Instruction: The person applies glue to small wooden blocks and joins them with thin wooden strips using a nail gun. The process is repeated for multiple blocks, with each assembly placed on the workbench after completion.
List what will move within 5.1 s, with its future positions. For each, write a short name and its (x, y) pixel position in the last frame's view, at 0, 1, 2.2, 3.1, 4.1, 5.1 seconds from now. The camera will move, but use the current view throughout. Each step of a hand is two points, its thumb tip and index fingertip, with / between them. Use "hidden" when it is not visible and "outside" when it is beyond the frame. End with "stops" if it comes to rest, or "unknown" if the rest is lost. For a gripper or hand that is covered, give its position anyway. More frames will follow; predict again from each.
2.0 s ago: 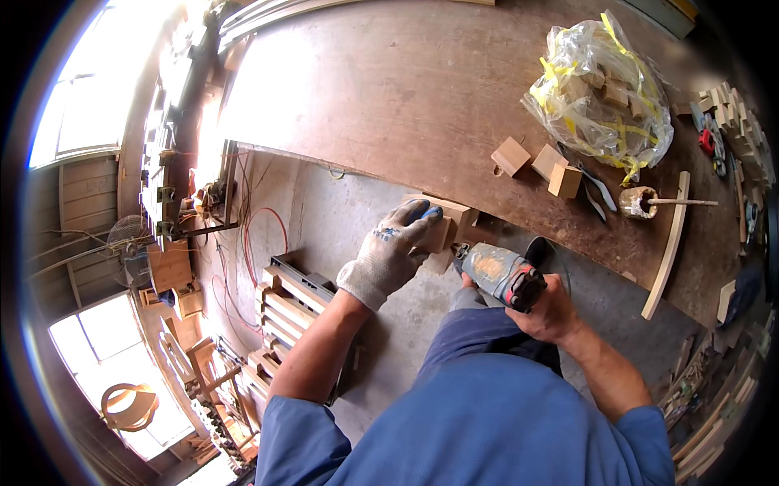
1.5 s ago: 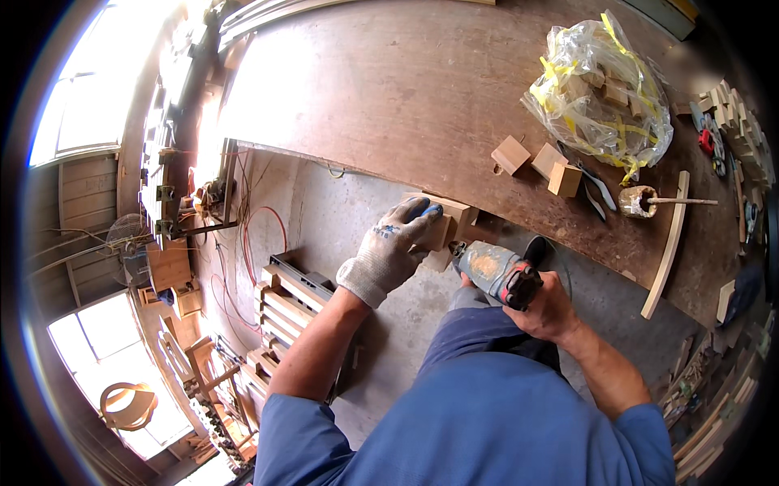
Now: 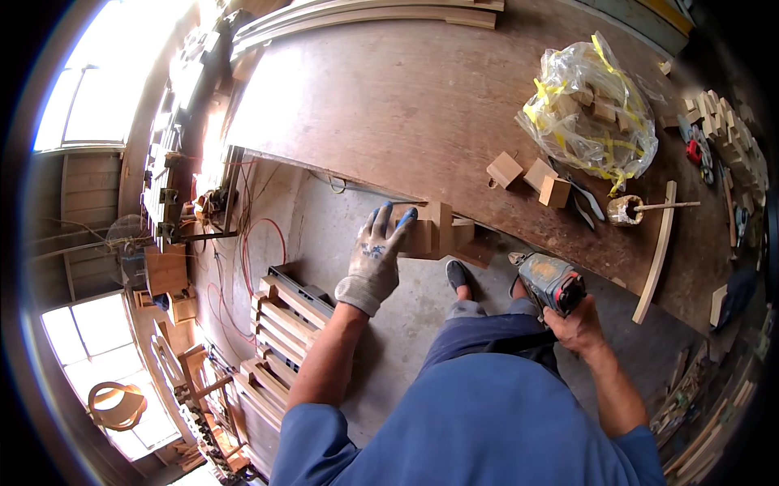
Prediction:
grey pneumatic nail gun: (549, 282) (525, 284) (472, 272) (458, 255) (454, 254) (449, 239)
long wooden post with block ends: (431, 231) (422, 230) (414, 237) stops
left hand: (394, 256)/(412, 212) (413, 264)/(393, 219) (404, 235)/(405, 209) (405, 240)/(407, 221) stops
right hand: (549, 309)/(548, 300) (540, 312)/(532, 297) (504, 297)/(508, 285) (497, 282)/(495, 270) (488, 300)/(485, 261) (487, 265)/(491, 252)

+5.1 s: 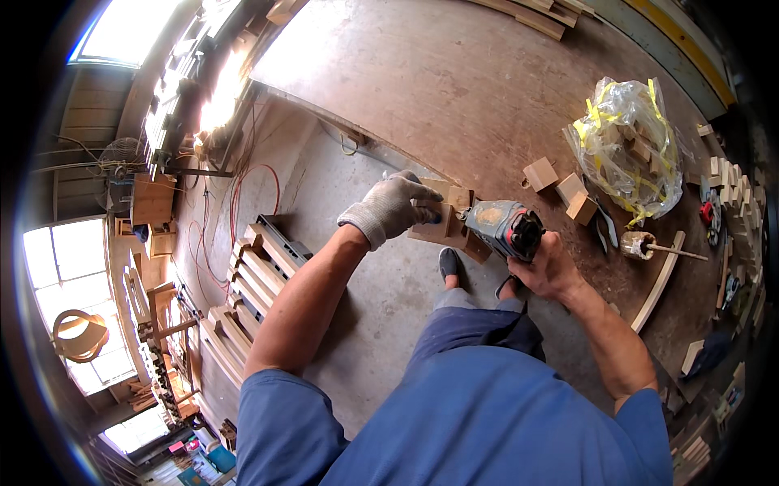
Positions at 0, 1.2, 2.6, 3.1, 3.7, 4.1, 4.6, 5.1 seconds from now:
grey pneumatic nail gun: (503, 227) (586, 286) (675, 315) stops
long wooden post with block ends: (446, 214) (447, 215) (443, 214) (405, 215) (392, 213) (432, 249) (351, 220) (459, 245)
left hand: (428, 216)/(437, 198) (417, 214)/(421, 193) (427, 285)/(410, 262) (417, 299)/(396, 282) (411, 231)/(393, 212) (442, 279)/(420, 236) (396, 237)/(395, 223) (422, 239)/(450, 233)
right hand: (511, 261)/(516, 250) (573, 316)/(579, 295) (484, 258)/(499, 188) (430, 224)/(425, 163) (394, 232)/(389, 180) (429, 279)/(415, 219) (370, 248)/(353, 159) (478, 314)/(521, 204)

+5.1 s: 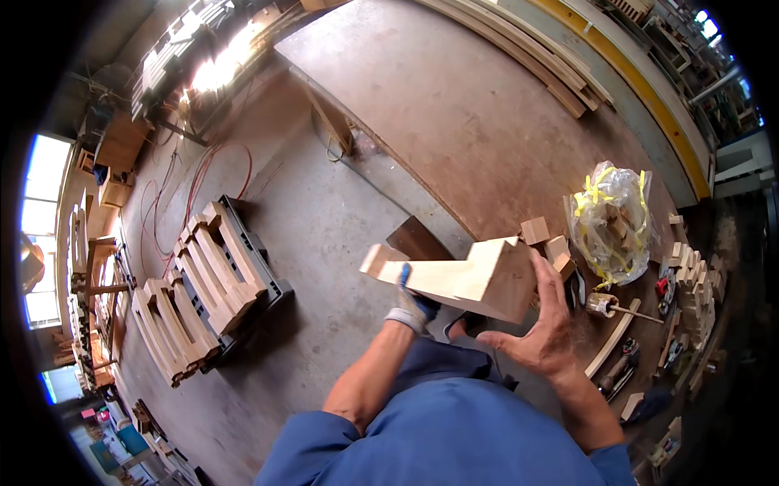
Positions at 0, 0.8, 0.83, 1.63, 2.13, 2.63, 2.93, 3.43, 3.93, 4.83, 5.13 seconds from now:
long wooden post with block ends: (453, 278) (449, 266) (447, 266) (459, 258) (457, 255) (466, 257) (469, 259) (472, 256) (472, 257) (470, 258) (477, 258)
thin wooden strip: (615, 338) (615, 338) (615, 338) (613, 345) (597, 365) (546, 347) (520, 332) (517, 328) (515, 367) (529, 344) (525, 329)
left hand: (404, 264)/(429, 264) (413, 246)/(421, 241) (416, 244)/(421, 236) (443, 242)/(440, 223) (442, 233)/(446, 226) (456, 231)/(456, 222) (457, 233)/(454, 223) (466, 233)/(458, 225) (461, 233)/(456, 229) (460, 250)/(439, 231) (463, 245)/(450, 233)
right hand: (486, 344)/(541, 254) (461, 289)/(454, 232) (459, 288)/(451, 232) (597, 334)/(606, 335) (599, 353)/(604, 353) (535, 312)/(534, 288) (502, 285)/(505, 261) (501, 277)/(506, 254) (501, 340)/(504, 317) (512, 294)/(511, 272) (508, 277)/(510, 258)

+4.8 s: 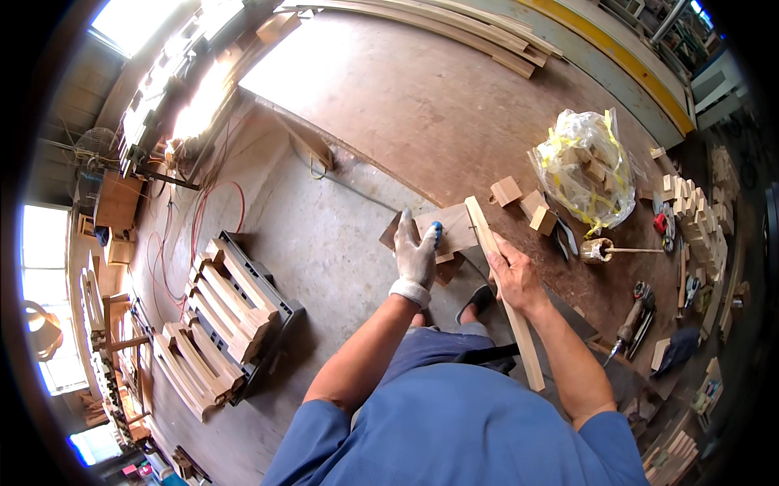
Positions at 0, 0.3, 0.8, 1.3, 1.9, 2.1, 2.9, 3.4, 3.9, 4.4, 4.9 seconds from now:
long wooden post with block ends: (448, 231) (455, 230) (455, 232) (457, 231) (449, 235) (450, 236) (456, 240) (453, 235) (471, 234) stops
thin wooden strip: (506, 292) (500, 279) (497, 275) (516, 334) (605, 343) (623, 292) (634, 270) stops
small wooden block: (543, 220) (543, 220) (543, 220) (543, 220) (543, 220) (543, 220) (543, 220) (541, 223) (561, 230) (583, 262) (578, 249)
left hand: (434, 224)/(413, 212) (436, 219)/(422, 211) (437, 220)/(424, 213) (440, 224)/(426, 217) (432, 221)/(404, 207) (438, 234)/(389, 214) (442, 257)/(458, 201) (444, 269)/(442, 195) (482, 258)/(477, 206) (547, 253)/(560, 260) (554, 237)/(565, 246)
right hand: (491, 253)/(488, 234) (483, 238)/(484, 221) (480, 235)/(483, 215) (510, 310)/(513, 290) (604, 315)/(607, 316) (616, 280)/(620, 276) (571, 298)/(575, 286) (525, 238)/(553, 212) (566, 232)/(547, 243) (586, 267)/(554, 270) (594, 271)/(587, 280)

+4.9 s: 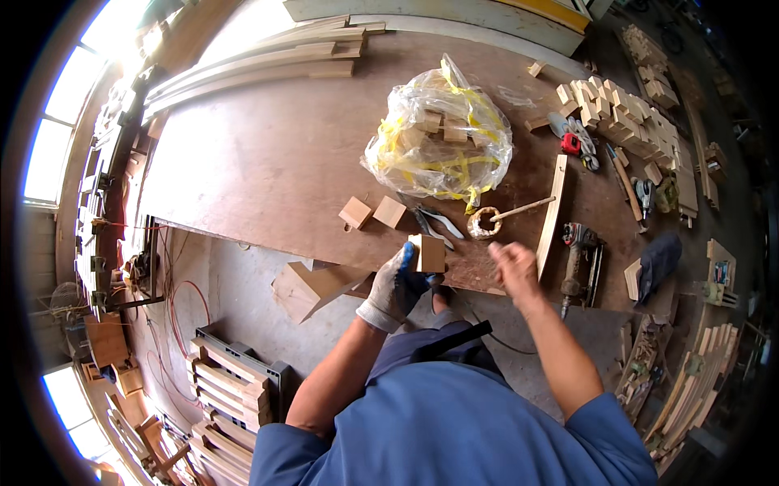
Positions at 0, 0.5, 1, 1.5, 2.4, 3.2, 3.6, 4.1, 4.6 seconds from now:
wooden glue brush: (522, 209) (530, 214) (532, 215) (542, 216) (504, 239) (506, 261) (504, 256) (506, 262) (496, 260)
left hand: (406, 246)/(433, 243) (413, 241)/(434, 238) (416, 240)/(440, 240) (415, 238)/(442, 239) (417, 237)/(448, 239) (410, 237)/(440, 235) (409, 236)/(438, 234) (405, 234)/(434, 231) (402, 231)/(430, 229)
right hand: (491, 246)/(492, 256) (521, 209)/(518, 213) (528, 206)/(523, 214) (552, 204)/(542, 212) (527, 226)/(515, 231) (521, 249)/(509, 251) (520, 246)/(506, 247) (519, 255)/(507, 256) (512, 256)/(500, 253)

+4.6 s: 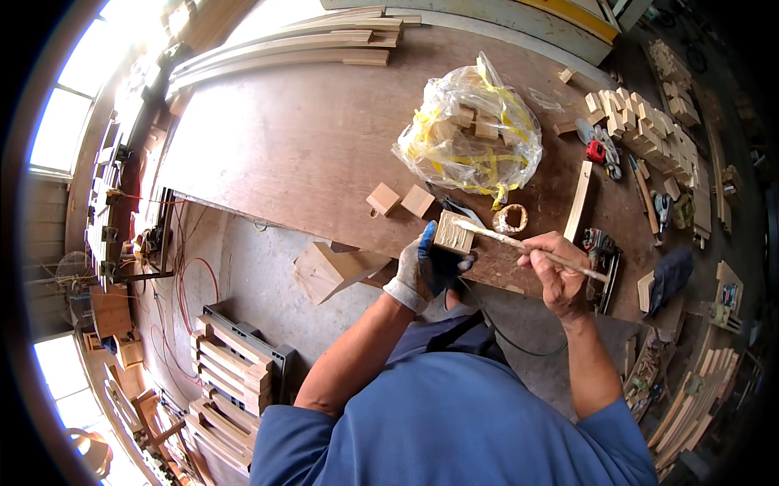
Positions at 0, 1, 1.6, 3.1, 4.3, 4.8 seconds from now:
small wooden block: (454, 232) (445, 228) (365, 254) (303, 282) (326, 274) (327, 275)
wooden glue brush: (531, 249) (517, 280) (547, 215) (542, 232) stops
left hand: (430, 220)/(457, 221) (420, 218)/(448, 217) (326, 251)/(363, 230) (300, 292)/(304, 262) (326, 293)/(330, 254) (326, 294)/(332, 256)
right hand: (539, 252)/(527, 248) (529, 287)/(514, 281) (544, 206)/(541, 211) (353, 290)/(353, 243) (358, 292)/(343, 250) (359, 294)/(344, 251)

